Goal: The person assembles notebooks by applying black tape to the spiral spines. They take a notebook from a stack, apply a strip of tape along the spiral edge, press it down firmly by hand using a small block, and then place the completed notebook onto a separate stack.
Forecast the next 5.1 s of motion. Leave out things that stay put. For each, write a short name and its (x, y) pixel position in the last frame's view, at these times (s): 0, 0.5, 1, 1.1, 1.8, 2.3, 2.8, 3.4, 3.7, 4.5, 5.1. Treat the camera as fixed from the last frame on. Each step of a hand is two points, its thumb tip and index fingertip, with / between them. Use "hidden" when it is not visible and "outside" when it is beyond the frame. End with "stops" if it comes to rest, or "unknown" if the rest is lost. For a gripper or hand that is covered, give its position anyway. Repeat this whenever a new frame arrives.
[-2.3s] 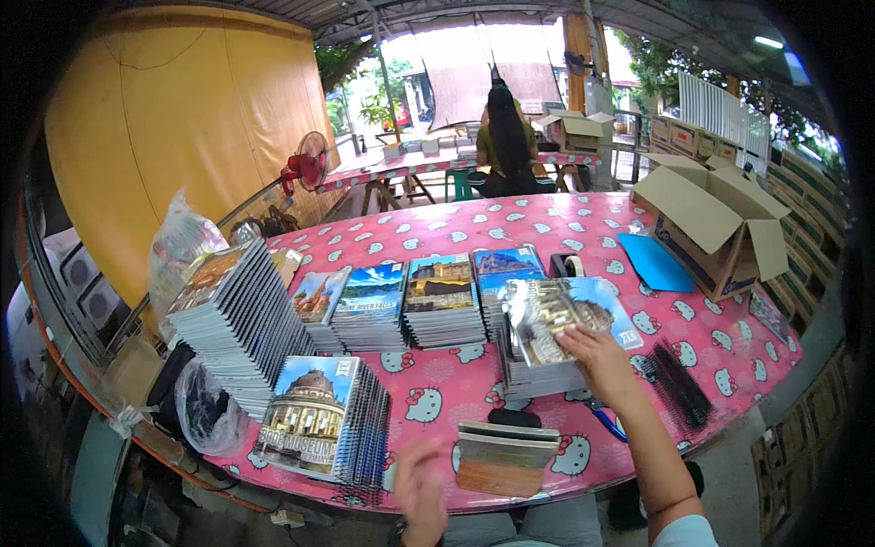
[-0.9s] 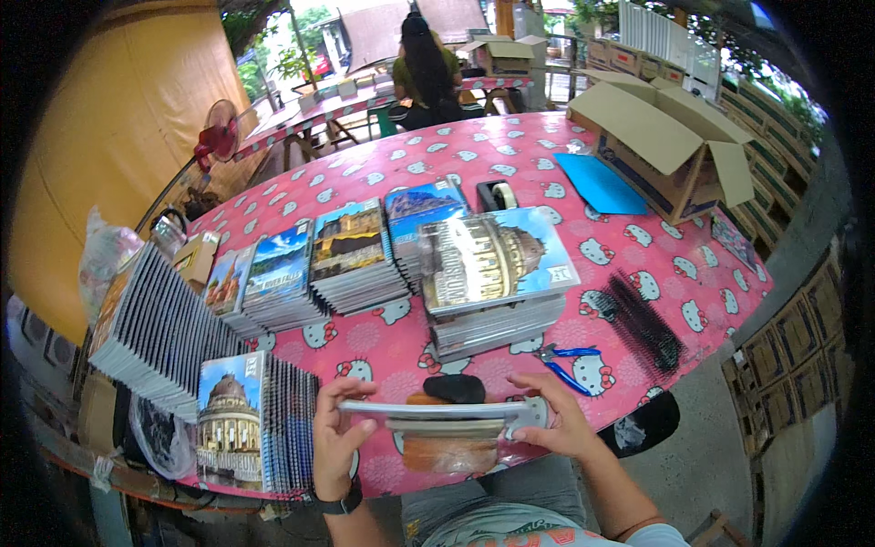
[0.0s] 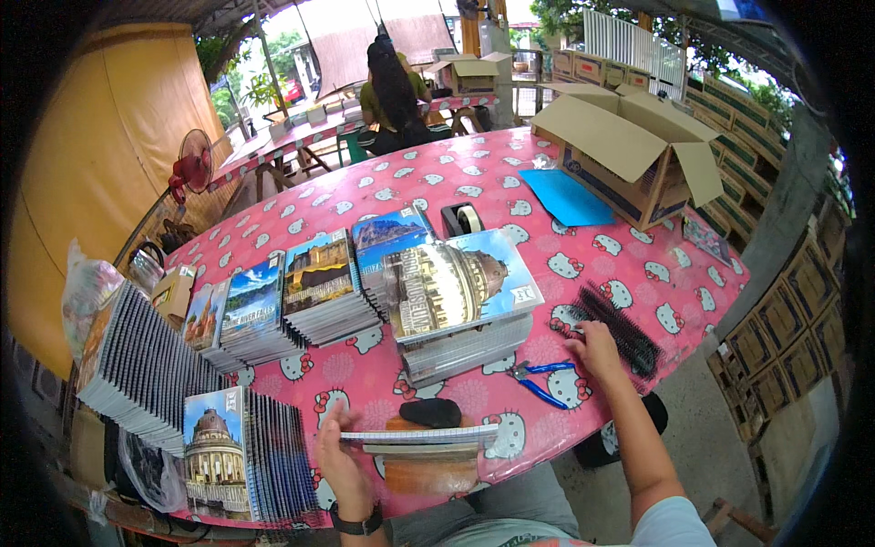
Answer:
notebook with domed building cover: (417, 438) (415, 431) (407, 437) (405, 439) (410, 441) (410, 442) (399, 441) (409, 437) (406, 439) (422, 442) (424, 441)
black spiral coil: hidden (588, 319) (546, 420) (539, 421) (529, 439) hidden hidden hidden hidden (507, 453) (484, 443)
small black pad: (431, 412) (431, 412) (431, 412) (431, 412) (431, 412) (426, 412) (486, 401) (525, 419) (518, 435) (501, 435) (449, 411)
wooden notebook stand: (429, 465) (429, 465) (429, 465) (429, 465) (429, 465) (394, 470) (379, 479) (390, 472) (390, 472) (413, 472) (417, 475)
left hand: (333, 423)/(333, 403) (501, 435)/(477, 410) (478, 442)/(481, 431) (478, 445)/(477, 434) (492, 453)/(489, 440) (496, 463)/(494, 443) (497, 460)/(492, 444) (490, 455)/(485, 440) (488, 453)/(480, 436) (460, 461)/(436, 419) (399, 443)/(342, 409)
right hand: (572, 341)/(579, 333) (594, 320)/(593, 311) (527, 429)/(514, 414) (518, 434)/(505, 421) (511, 450)/(493, 418) (461, 443)/(432, 422) (495, 441)/(474, 406) (544, 415)/(510, 401) (551, 429)/(502, 423) (511, 442)/(484, 427) (441, 424)/(458, 392)

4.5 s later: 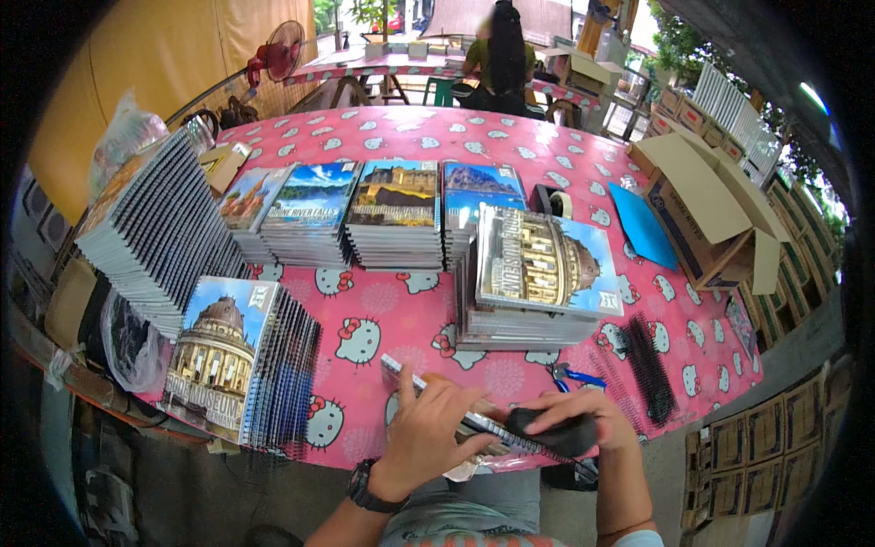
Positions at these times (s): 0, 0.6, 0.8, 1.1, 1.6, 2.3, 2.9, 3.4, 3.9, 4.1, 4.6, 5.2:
notebook with domed building cover: (458, 410) (456, 410) (458, 408) (462, 412) (464, 410) (506, 435) (509, 460) (499, 451) (356, 330) (195, 351) (228, 357) (216, 354)
black spiral coil: (540, 449) (519, 431) (505, 425) (490, 415) (481, 406) (537, 428) (523, 418) (504, 399) (526, 423) (268, 387) (284, 385) (257, 375)
small black pad: (554, 429) (497, 387) (484, 388) (475, 371) (460, 365) (537, 403) stops
left hand: (488, 441)/(485, 392) (430, 403)/(380, 347) (424, 394)/(387, 346) (409, 385)/(392, 350) (402, 374)/(398, 347) (487, 395)/(484, 369) (520, 420)/(519, 402) (503, 398)/(491, 377) (331, 411)/(268, 360) (153, 397)/(145, 384) (160, 393)/(179, 371) (130, 433)/(131, 399)
right hand: (557, 439)/(527, 415) (488, 398)/(504, 370) (487, 399)/(485, 376) (477, 378)/(475, 358) (471, 364)/(450, 357) (561, 412)/(563, 390) (523, 419)/(545, 407) (518, 402)/(523, 387) (665, 205)/(615, 171) (285, 238)/(289, 228) (272, 272)/(279, 269) (533, 306)/(529, 272)

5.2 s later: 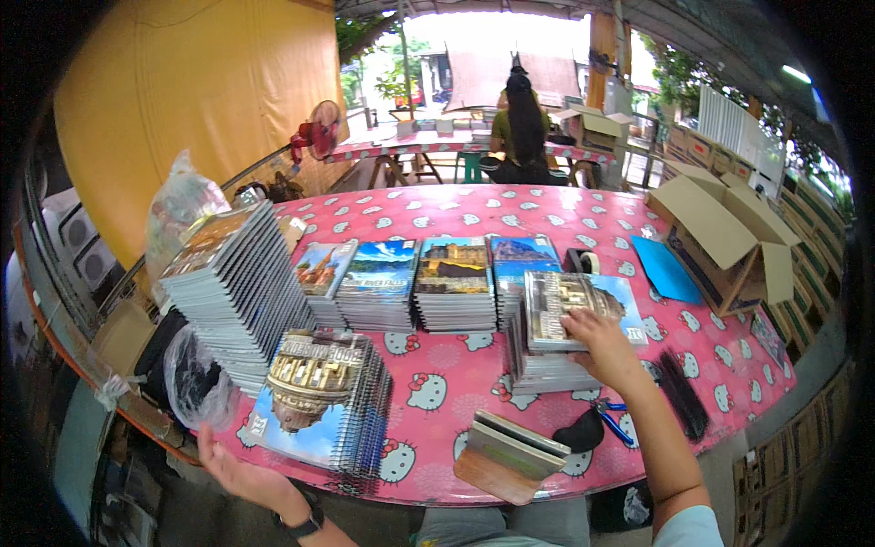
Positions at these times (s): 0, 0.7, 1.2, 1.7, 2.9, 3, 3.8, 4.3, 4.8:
notebook with domed building cover: (584, 310) (546, 397) (504, 425) (499, 427) (509, 421) (508, 421) (499, 424) (497, 419) (510, 426)
black spiral coil: hidden hidden hidden (645, 400) (605, 450) (605, 448) hidden hidden (595, 460)
wooden notebook stand: (509, 459) (509, 459) (512, 460) (489, 449) (489, 449) (489, 449) (487, 452) (488, 448) (513, 450)
left hand: (211, 449)/(214, 422) (483, 426)/(480, 392) (449, 407)/(447, 383) (448, 392)/(443, 379) (565, 455)/(570, 434) (564, 455)/(570, 436) (569, 450)/(565, 439) (566, 446)/(566, 433) (545, 451)/(549, 425)
right hand: (574, 345)/(569, 318) (589, 458)/(596, 420) (561, 475)/(581, 424) (644, 409)/(648, 405) (588, 454)/(586, 441) (588, 456)/(585, 443) (561, 455)/(576, 423) (593, 433)/(569, 435) (598, 441)/(579, 433)

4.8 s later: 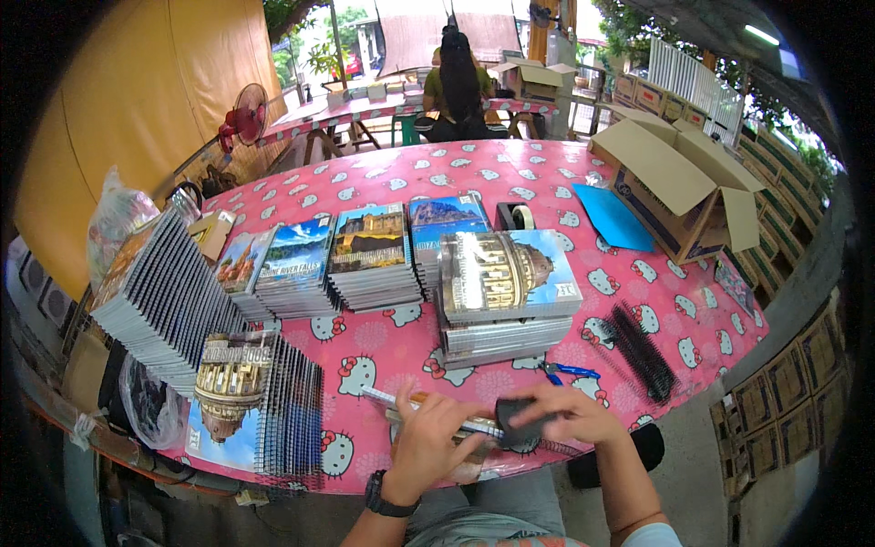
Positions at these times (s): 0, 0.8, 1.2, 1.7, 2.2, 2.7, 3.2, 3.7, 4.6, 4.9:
notebook with domed building cover: (435, 414) (439, 416) (450, 416) (460, 412) (462, 418) (449, 416) (490, 427) (470, 428) (459, 456) (222, 382)
black spiral coil: (540, 443) (527, 426) (511, 426) (481, 408) (478, 411) (459, 407) (507, 418) (500, 427) (464, 423) (294, 427)
small black pad: (521, 420) (491, 384) (474, 396) (449, 378) (453, 384) (491, 389) stops
left hand: (482, 436)/(482, 408) (410, 411)/(367, 369) (406, 406)/(378, 376) (396, 396)/(388, 375) (392, 399)/(388, 381) (386, 388)/(382, 371) (433, 402)/(430, 390) (464, 427)/(461, 411) (448, 439)/(433, 405) (213, 431)/(162, 413)
right hand: (538, 424)/(519, 413) (509, 411)/(491, 390) (497, 405)/(480, 392) (467, 394)/(456, 382) (456, 404)/(449, 382) (676, 369)/(663, 281) (612, 370)/(629, 318) (476, 440)/(483, 415) (476, 443)/(480, 418) (294, 296)/(298, 232)

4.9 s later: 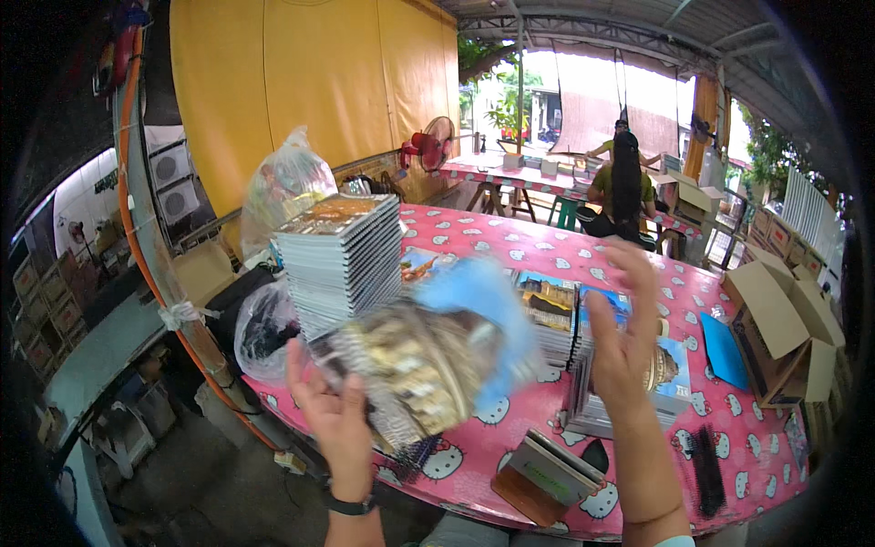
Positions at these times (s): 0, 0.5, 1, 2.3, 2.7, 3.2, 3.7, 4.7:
notebook with domed building cover: (424, 356) (381, 378) (374, 377) (380, 373) stops
notebook with domed building cover: (648, 369) (648, 369) (648, 369) (563, 474) (541, 447) (526, 452) (529, 454) (531, 461)
black spiral coil: (458, 417) (422, 414) (412, 407) (421, 395) stops
black spiral coil: hidden hidden hidden hidden hidden hidden (707, 460) (627, 491)
left hand: (386, 390)/(338, 353) (313, 383)/(319, 375) (300, 387)/(317, 375) (521, 439)/(528, 422) (504, 424)/(500, 400) (505, 407)/(503, 396) (509, 404)/(512, 396) (599, 492)/(601, 473)
right hand: (560, 315)/(579, 277) (438, 335)/(435, 326) (444, 345)/(448, 329) (594, 499)/(600, 486) (586, 497)/(595, 482) (610, 463)/(604, 454) (700, 473)/(707, 460) (623, 497)/(624, 479)

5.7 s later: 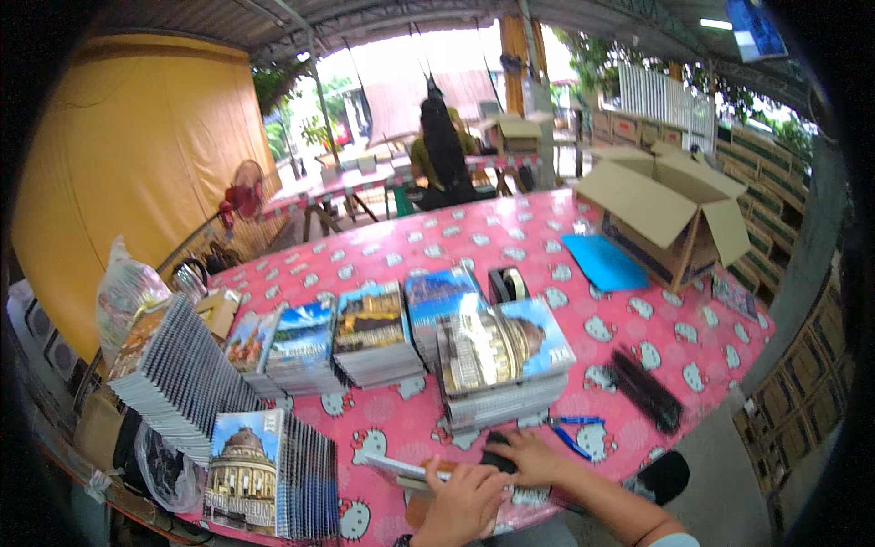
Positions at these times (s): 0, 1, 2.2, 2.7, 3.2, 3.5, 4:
notebook with domed building cover: (424, 473) (427, 468) (447, 476) (456, 473) (470, 477) (468, 474) (493, 475)
black spiral coil: hidden hidden (525, 482) (494, 473) (486, 468) (485, 471) (507, 465)
small black pad: (499, 453) (562, 458) (499, 449) (472, 448) (463, 450) (443, 452) (548, 446)
wooden notebook stand: (421, 499) (417, 496) (454, 507) (447, 505) (452, 508) (450, 504) (452, 512)
left hand: (511, 496)/(507, 476) (510, 481)/(506, 470) (484, 489)/(458, 444) (403, 471)/(382, 443) (405, 466)/(395, 446) (405, 466)/(397, 445) (426, 475)/(421, 459)
right hand: (498, 478)/(492, 442) (563, 465)/(555, 452) (511, 457)/(504, 448) (490, 451)/(476, 447) (475, 448)/(457, 449) (466, 447)/(453, 443) (574, 448)/(576, 428)

